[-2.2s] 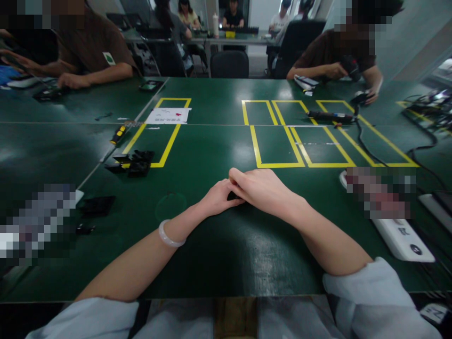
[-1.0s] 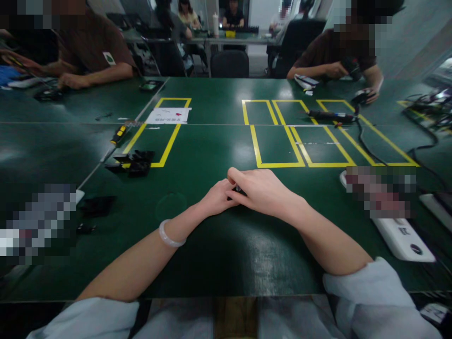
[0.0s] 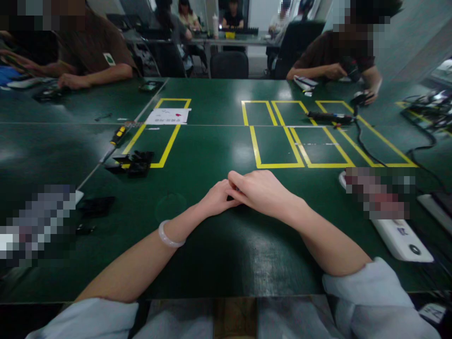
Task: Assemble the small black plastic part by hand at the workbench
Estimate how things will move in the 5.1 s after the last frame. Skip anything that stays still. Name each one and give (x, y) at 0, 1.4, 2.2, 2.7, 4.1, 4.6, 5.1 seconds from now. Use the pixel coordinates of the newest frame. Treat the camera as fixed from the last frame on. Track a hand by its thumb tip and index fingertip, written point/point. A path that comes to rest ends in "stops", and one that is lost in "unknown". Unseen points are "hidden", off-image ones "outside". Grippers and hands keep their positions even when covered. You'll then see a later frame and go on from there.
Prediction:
right hand: (229, 188)/(235, 187) (228, 190)/(233, 186) (236, 185)/(233, 184) (235, 181)/(235, 179) (229, 185)/(235, 184) stops

